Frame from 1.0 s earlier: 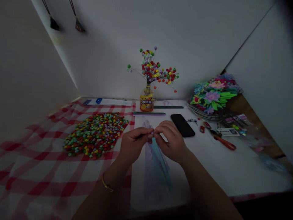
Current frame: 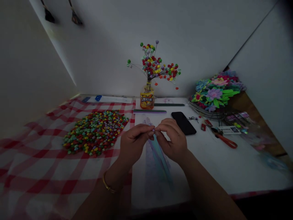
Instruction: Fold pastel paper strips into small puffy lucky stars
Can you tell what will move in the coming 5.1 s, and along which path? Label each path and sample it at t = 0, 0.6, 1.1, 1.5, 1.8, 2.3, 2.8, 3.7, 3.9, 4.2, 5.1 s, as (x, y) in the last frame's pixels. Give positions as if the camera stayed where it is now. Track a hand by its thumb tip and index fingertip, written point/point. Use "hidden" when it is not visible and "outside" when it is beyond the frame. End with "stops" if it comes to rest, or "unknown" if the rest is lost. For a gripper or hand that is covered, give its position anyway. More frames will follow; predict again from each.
small lavender paper star: (154, 129) (153, 130) (152, 130) (152, 129) (153, 130) (152, 130) (153, 132) (153, 134) (153, 136) stops
left hand: (153, 134)/(154, 129) (152, 133)/(150, 129) (151, 132)/(151, 128) (152, 134)/(150, 126) (152, 135)/(153, 129) (152, 136)/(154, 128) (152, 136)/(151, 133) (150, 136)/(153, 130) (151, 137)/(153, 132) (151, 135)/(153, 131) (150, 137)/(152, 137)
right hand: (159, 133)/(156, 134) (157, 133)/(155, 133) (157, 133)/(155, 133) (157, 132)/(155, 133) (158, 133)/(157, 134) (156, 132)/(156, 135) (157, 135)/(155, 135) (159, 136)/(157, 135) (158, 138)/(156, 138) (156, 137)/(155, 139) (155, 139)/(154, 140)

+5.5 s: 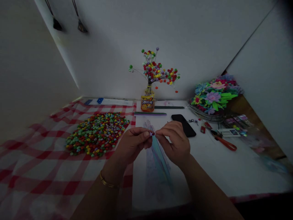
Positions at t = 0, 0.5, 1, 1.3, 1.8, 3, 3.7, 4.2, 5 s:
left hand: (150, 134)/(152, 134) (151, 135)/(151, 136) (152, 137)/(151, 131) (152, 137)/(152, 134) (151, 135)/(152, 135) (132, 121)/(132, 121) (142, 133)/(141, 135) (143, 144)/(144, 142) (151, 137)/(150, 140)
right hand: (158, 136)/(156, 135) (156, 138)/(154, 140) (155, 133)/(155, 135) (158, 136)/(155, 135) (157, 138)/(155, 137) (157, 126)/(157, 127) (153, 141)/(156, 142) (148, 145)/(152, 146) (152, 136)/(153, 140)

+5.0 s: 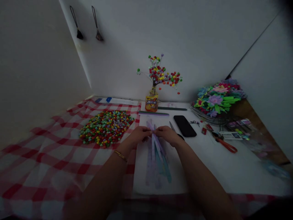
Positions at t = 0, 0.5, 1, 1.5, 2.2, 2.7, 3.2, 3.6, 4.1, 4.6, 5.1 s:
lavender paper strip: (155, 138) (154, 137) (162, 131) (163, 132) (150, 132) (151, 129) (151, 128) (148, 133) (151, 133) (154, 133) (154, 128)
left hand: (153, 132)/(152, 136) (153, 132)/(151, 134) (148, 135)/(148, 137) (146, 132)/(146, 135) (151, 125)/(150, 127) (154, 130)/(153, 132) (152, 126)/(155, 128) (152, 128)/(153, 130) (154, 129)/(154, 132) (152, 138)/(155, 140) (156, 129)/(156, 133)
right hand: (154, 132)/(155, 135) (154, 133)/(156, 136) (160, 129)/(160, 132) (160, 126)/(160, 131) (151, 140)/(151, 145) (158, 127)/(154, 125) (161, 122)/(160, 123) (153, 135)/(152, 140) (157, 133)/(159, 139) (156, 133)/(157, 138) (158, 124)/(158, 127)

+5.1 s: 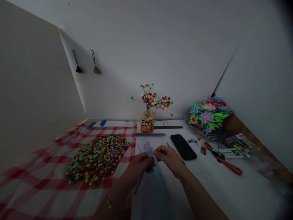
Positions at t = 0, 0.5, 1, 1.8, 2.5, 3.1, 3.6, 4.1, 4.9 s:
left hand: (153, 158)/(153, 163) (151, 155)/(151, 160) (150, 157)/(151, 158) (152, 160)/(150, 161) (152, 158)/(149, 157) stops
right hand: (154, 152)/(155, 156) (152, 160)/(152, 157) (153, 158)/(152, 156) (154, 159)/(146, 153) (155, 156)/(153, 158) (154, 155)/(152, 156) (153, 157)/(153, 157) (152, 158)/(151, 156) (151, 159)/(152, 158)

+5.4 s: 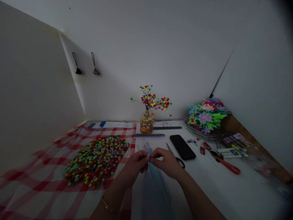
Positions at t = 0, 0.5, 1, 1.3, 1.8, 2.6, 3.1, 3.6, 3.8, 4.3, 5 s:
left hand: (150, 157)/(148, 160) (149, 157)/(148, 158) (148, 156)/(146, 159) (151, 161)/(151, 161) (150, 159)/(150, 159) (144, 153)/(144, 153) (145, 153)/(144, 155) (148, 155)/(147, 157) stops
right hand: (151, 159)/(152, 160) (151, 158)/(153, 159) (155, 152)/(157, 152) (156, 149)/(158, 152) (153, 153)/(155, 154) (148, 160)/(148, 162) (149, 165)/(150, 168) (150, 153)/(151, 156) (150, 152)/(151, 156) (150, 153)/(152, 157) (150, 155)/(151, 158)

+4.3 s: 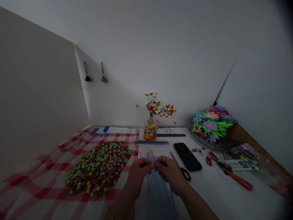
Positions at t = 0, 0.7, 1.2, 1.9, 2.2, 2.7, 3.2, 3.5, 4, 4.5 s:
lavender paper strip: (154, 162) (154, 164) (154, 165) (154, 167) (155, 166) (156, 165) (155, 165) (155, 165) (154, 168) (156, 170)
right hand: (155, 162)/(157, 167) (155, 164)/(157, 167) (155, 167)/(156, 169) (155, 166)/(155, 169) (157, 165)/(157, 168) (157, 164)/(158, 165) (156, 165)/(158, 167) (156, 165)/(157, 162) (158, 170)/(153, 167) (156, 167)/(157, 166)

